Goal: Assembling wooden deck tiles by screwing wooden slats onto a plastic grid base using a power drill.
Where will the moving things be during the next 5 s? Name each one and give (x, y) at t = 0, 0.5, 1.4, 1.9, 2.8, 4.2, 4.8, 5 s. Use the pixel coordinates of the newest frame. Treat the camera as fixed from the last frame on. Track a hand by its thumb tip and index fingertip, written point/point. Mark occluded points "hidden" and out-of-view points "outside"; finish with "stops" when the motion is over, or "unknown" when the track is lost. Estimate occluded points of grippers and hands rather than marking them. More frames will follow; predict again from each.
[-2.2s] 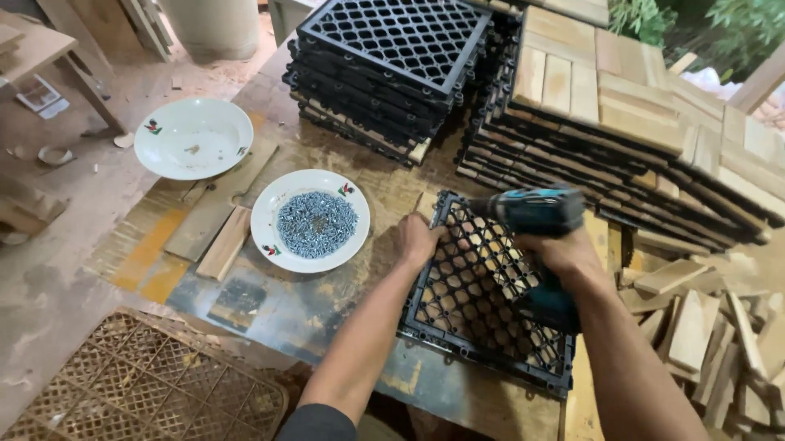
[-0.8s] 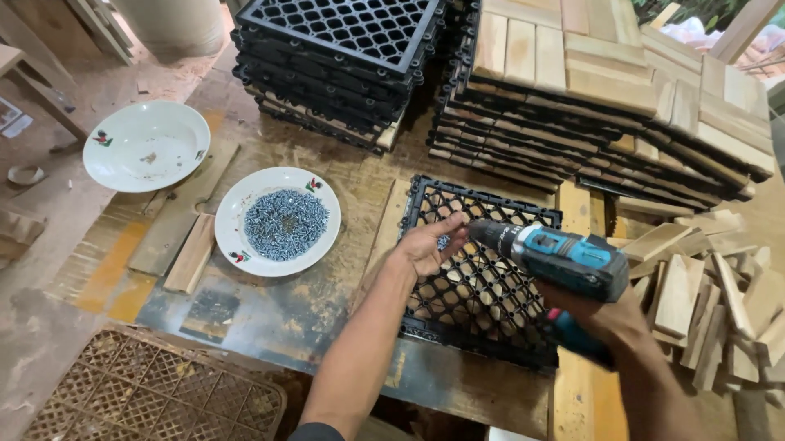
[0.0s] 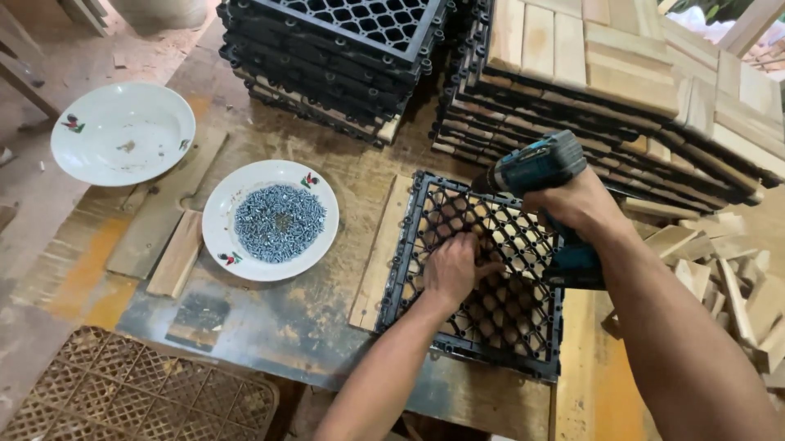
teal cordless drill: (547, 186) (549, 190) (529, 173) (526, 158) (586, 259) (592, 310) (595, 257) (584, 221)
left hand: (505, 273)/(472, 254) (507, 273)/(472, 254) (505, 272)/(472, 258) (505, 272)/(474, 258) (450, 218)/(457, 222) (472, 213)/(482, 225) (475, 256)/(483, 241) (475, 248)/(480, 238)
right hand: (515, 199)/(532, 196) (523, 205)/(536, 202) (514, 192)/(520, 182) (516, 184)/(518, 171) (540, 263)/(570, 252) (539, 312)/(552, 340) (562, 260)/(574, 271) (553, 231)/(565, 232)

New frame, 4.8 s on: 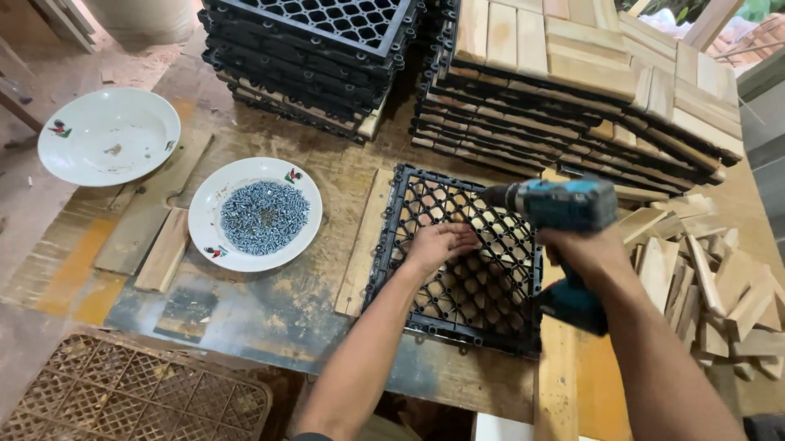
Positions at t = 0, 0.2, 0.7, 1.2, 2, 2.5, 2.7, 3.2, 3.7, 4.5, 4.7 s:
teal cordless drill: (564, 227) (553, 195) (529, 158) (520, 150) (596, 273) (586, 210) (572, 188) (555, 166) (538, 151) (606, 275) (617, 294)
handful of small screws: hidden hidden hidden hidden (463, 237) hidden hidden hidden (450, 243) (461, 246) (484, 250)
left hand: (458, 239)/(465, 225) (459, 233)/(463, 224) (480, 236)/(480, 230) (479, 238)/(475, 230) (475, 207)/(479, 218) (483, 235)/(477, 251) (480, 233)/(477, 247) (469, 242)/(475, 222) (458, 216)/(458, 217) (470, 209)/(474, 221) (494, 211)/(498, 226)
right hand: (535, 231)/(545, 241) (526, 206)/(537, 206) (512, 183)/(517, 170) (507, 186)/(518, 173) (556, 286)/(574, 310) (562, 228)/(575, 231) (549, 204)/(559, 205) (538, 193)/(545, 190) (534, 177)/(540, 172) (560, 286)/(578, 304) (571, 300)/(587, 325)

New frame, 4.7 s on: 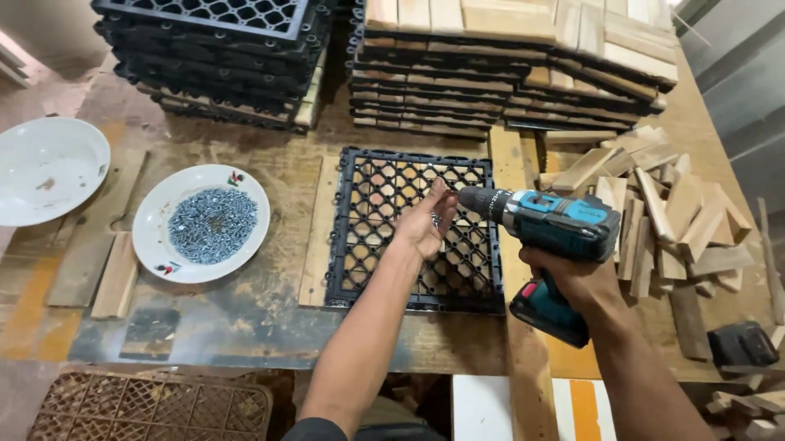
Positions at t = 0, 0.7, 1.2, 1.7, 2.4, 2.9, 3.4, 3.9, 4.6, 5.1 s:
teal cordless drill: (554, 240) (582, 180) (548, 158) (528, 143) (589, 223) (597, 265) (591, 262) (588, 266) (583, 200) (549, 165)
handful of small screws: (435, 220) (466, 235) hidden hidden hidden (457, 236) (462, 234) (458, 234) hidden hidden
left hand: (437, 179)/(446, 194) (472, 224)/(480, 215) (474, 218)/(479, 213) (475, 214)/(479, 220) (476, 219)/(478, 211) (469, 210)/(474, 209) (467, 199)/(474, 209) (465, 200)/(473, 214) (472, 234)/(484, 225) (467, 234)/(478, 222)
right hand: (514, 254)/(532, 276) (554, 200)/(567, 193) (526, 180)/(543, 187) (515, 156)/(536, 161) (548, 237)/(570, 229) (559, 278)/(573, 271) (548, 278)/(569, 304) (564, 283)/(582, 258) (559, 224)/(567, 219) (522, 198)/(544, 198)

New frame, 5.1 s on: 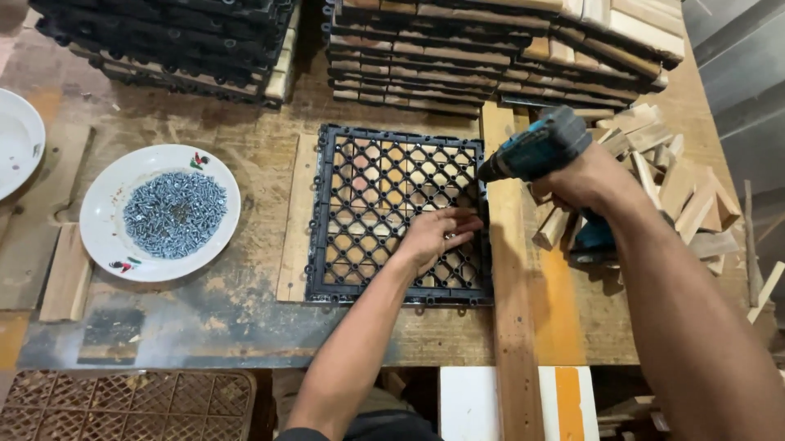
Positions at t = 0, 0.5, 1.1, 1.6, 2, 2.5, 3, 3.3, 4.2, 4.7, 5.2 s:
teal cordless drill: (547, 157) (540, 149) (532, 142) (516, 137) (527, 140) (530, 135) (534, 142) (536, 145) (574, 183) (602, 249) (609, 242)
handful of small screws: hidden hidden hidden hidden hidden hidden hidden hidden hidden (460, 213) (460, 230)
left hand: (454, 226)/(467, 212) (468, 220)/(467, 217) (464, 218)/(464, 209) (453, 186)/(452, 191) (453, 187)/(452, 192) (453, 194)/(451, 197) (465, 185)/(465, 189) (458, 181)/(459, 185) (457, 178)/(455, 182) (476, 184)/(479, 189) (472, 197)/(482, 215)
right hand: (516, 193)/(539, 193) (522, 186)/(540, 181) (534, 186)/(544, 177) (492, 191)/(510, 158) (515, 170)/(524, 165) (513, 170)/(520, 161) (523, 181)/(535, 170) (527, 185)/(533, 171) (544, 208)/(563, 194) (563, 262)/(577, 241) (582, 269)/(592, 244)

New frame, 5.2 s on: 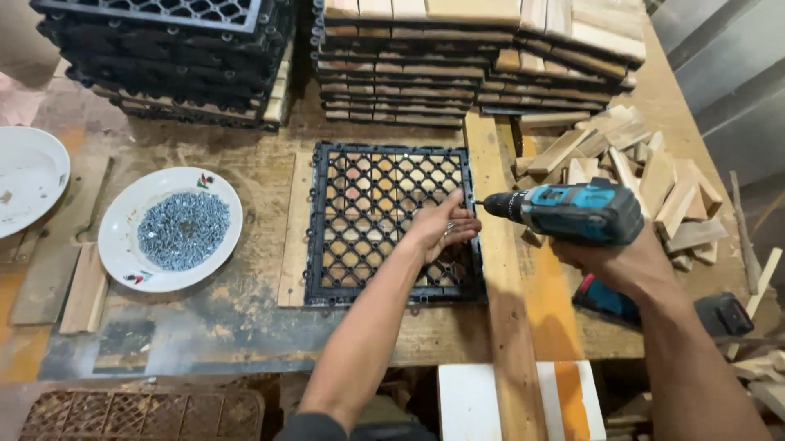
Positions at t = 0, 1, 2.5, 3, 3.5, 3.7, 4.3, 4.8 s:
teal cordless drill: (579, 223) (511, 155) (566, 256) (543, 216) (519, 189) (516, 207) (547, 275) (558, 280)
handful of small screws: (448, 228) (429, 228) hidden hidden hidden hidden hidden hidden
left hand: (455, 196)/(468, 213) (431, 211)/(436, 204) (461, 220)/(464, 245) (477, 283)/(437, 241) (477, 285)/(438, 250) (476, 285)/(437, 241) (439, 249)/(426, 256) (431, 247)/(419, 261)
right hand: (557, 250)/(564, 227) (520, 198)/(515, 186) (552, 283)/(560, 238) (532, 246)/(538, 236) (525, 227)/(518, 214) (525, 241)/(522, 228) (539, 302)/(545, 240) (474, 218)/(488, 188)

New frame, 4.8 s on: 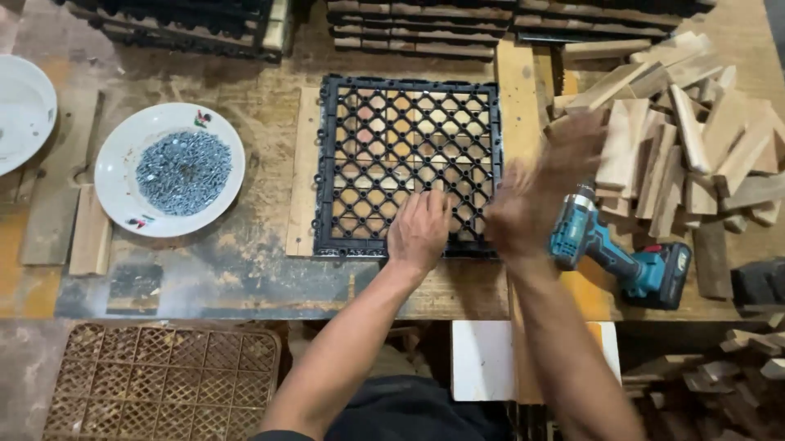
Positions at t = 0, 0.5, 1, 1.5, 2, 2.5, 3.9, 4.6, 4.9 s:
teal cordless drill: (599, 240) (599, 240) (599, 240) (599, 240) (599, 240) (586, 234) (620, 342) (605, 240) (585, 216)
handful of small screws: hidden hidden hidden hidden hidden hidden (452, 277) (429, 237) (424, 237)
left hand: (451, 199)/(438, 213) (435, 190)/(417, 194) (389, 185)/(373, 198) (389, 187)/(371, 200) (393, 195)/(376, 198) (350, 194)/(352, 179) (478, 253)/(483, 261) (437, 210)/(444, 206) (431, 214)/(445, 207)
right hand: (504, 166)/(525, 130) (463, 182)/(492, 150) (455, 168)/(486, 132) (415, 184)/(443, 150) (445, 225)/(461, 185) (582, 262)/(592, 193) (601, 353)/(605, 332) (586, 263)/(583, 233) (577, 250)/(567, 204)

